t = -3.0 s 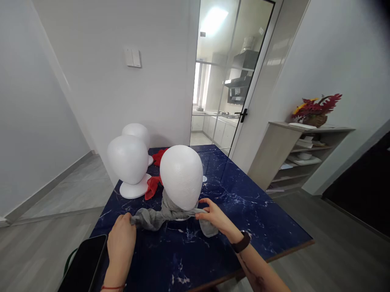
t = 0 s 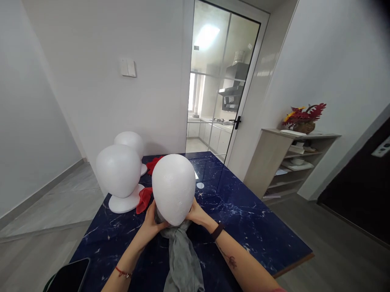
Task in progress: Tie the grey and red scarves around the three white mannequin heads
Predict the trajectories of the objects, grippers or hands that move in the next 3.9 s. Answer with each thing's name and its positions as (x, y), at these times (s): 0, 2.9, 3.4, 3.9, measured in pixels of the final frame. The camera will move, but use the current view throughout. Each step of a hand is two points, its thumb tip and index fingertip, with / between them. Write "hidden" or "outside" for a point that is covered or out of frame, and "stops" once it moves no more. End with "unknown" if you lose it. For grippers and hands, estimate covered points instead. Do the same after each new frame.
white mannequin head: (174, 189) hidden hidden (207, 143)
grey scarf: (179, 245) hidden hidden (207, 166)
left hand: (169, 221)/(158, 197) (189, 201)/(186, 193) stops

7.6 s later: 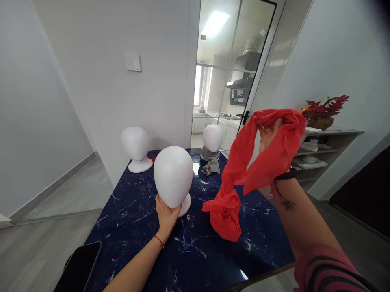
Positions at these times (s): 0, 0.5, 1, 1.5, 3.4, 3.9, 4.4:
coral red scarf: (256, 146) (217, 223) (192, 227) (202, 208) (189, 182) (206, 175) (196, 217)
left hand: (180, 201)/(165, 191) (192, 231)/(198, 230) (169, 244)/(188, 248) (137, 230)/(136, 244) (116, 184)/(109, 194) (139, 165)/(142, 158) (159, 209)/(162, 207)

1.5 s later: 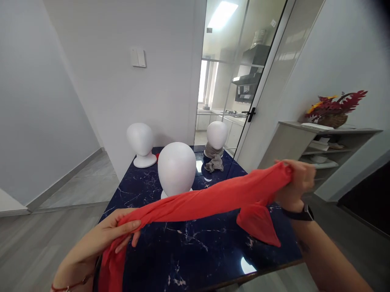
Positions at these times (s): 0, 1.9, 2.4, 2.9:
coral red scarf: (204, 202) (193, 177) (209, 172) (199, 212)
left hand: (142, 220)/(141, 233) (122, 177)/(116, 186) (144, 160)/(146, 153) (162, 203)/(166, 201)

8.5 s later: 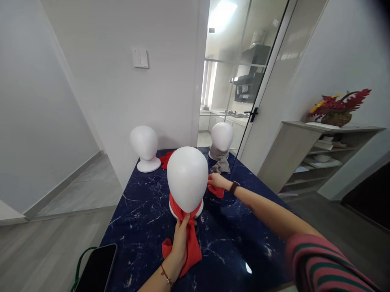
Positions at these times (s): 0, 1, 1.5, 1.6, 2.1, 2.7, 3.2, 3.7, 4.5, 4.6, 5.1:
coral red scarf: (191, 230) (194, 242) (191, 241) (190, 240) (190, 236) (190, 238) (191, 240) (192, 234) (186, 238) (187, 237) (188, 225)
left hand: (189, 212)/(187, 208) (195, 227)/(192, 217) (171, 216)/(175, 218) (184, 221)/(188, 226) (187, 224)/(191, 225) (186, 231)/(194, 225) (193, 228)/(199, 231) (203, 246)/(201, 244) (185, 231)/(181, 229) (184, 230)/(179, 226) (176, 235)/(181, 219)
right hand: (203, 178)/(207, 178) (193, 216)/(194, 222) (194, 217)/(195, 225) (193, 216)/(194, 225) (196, 221)/(196, 228) (194, 225)/(194, 225) (193, 218)/(197, 229) (189, 231)/(188, 217) (192, 231)/(192, 217) stops

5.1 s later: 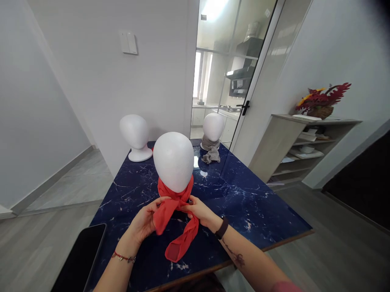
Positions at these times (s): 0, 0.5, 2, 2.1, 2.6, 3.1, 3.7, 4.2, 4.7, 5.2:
coral red scarf: (175, 204) (180, 213) (181, 206) (181, 206) (180, 207) (181, 202) (178, 203) stops
left hand: (162, 212)/(168, 199) (175, 215)/(183, 206) (172, 205)/(175, 195) (170, 205)/(176, 193) (171, 205)/(176, 193) (175, 204)/(175, 193) (178, 205)/(167, 199) (174, 205)/(163, 203) (177, 204)/(175, 203) (173, 206)/(170, 201)
right hand: (180, 209)/(180, 200) (181, 208)/(180, 200) (182, 201)/(182, 192) (182, 202)/(181, 193) (182, 205)/(181, 195) (182, 198)/(180, 191) (182, 196)/(178, 212) (182, 200)/(179, 197) (184, 193)/(181, 190) (183, 195)/(184, 197)

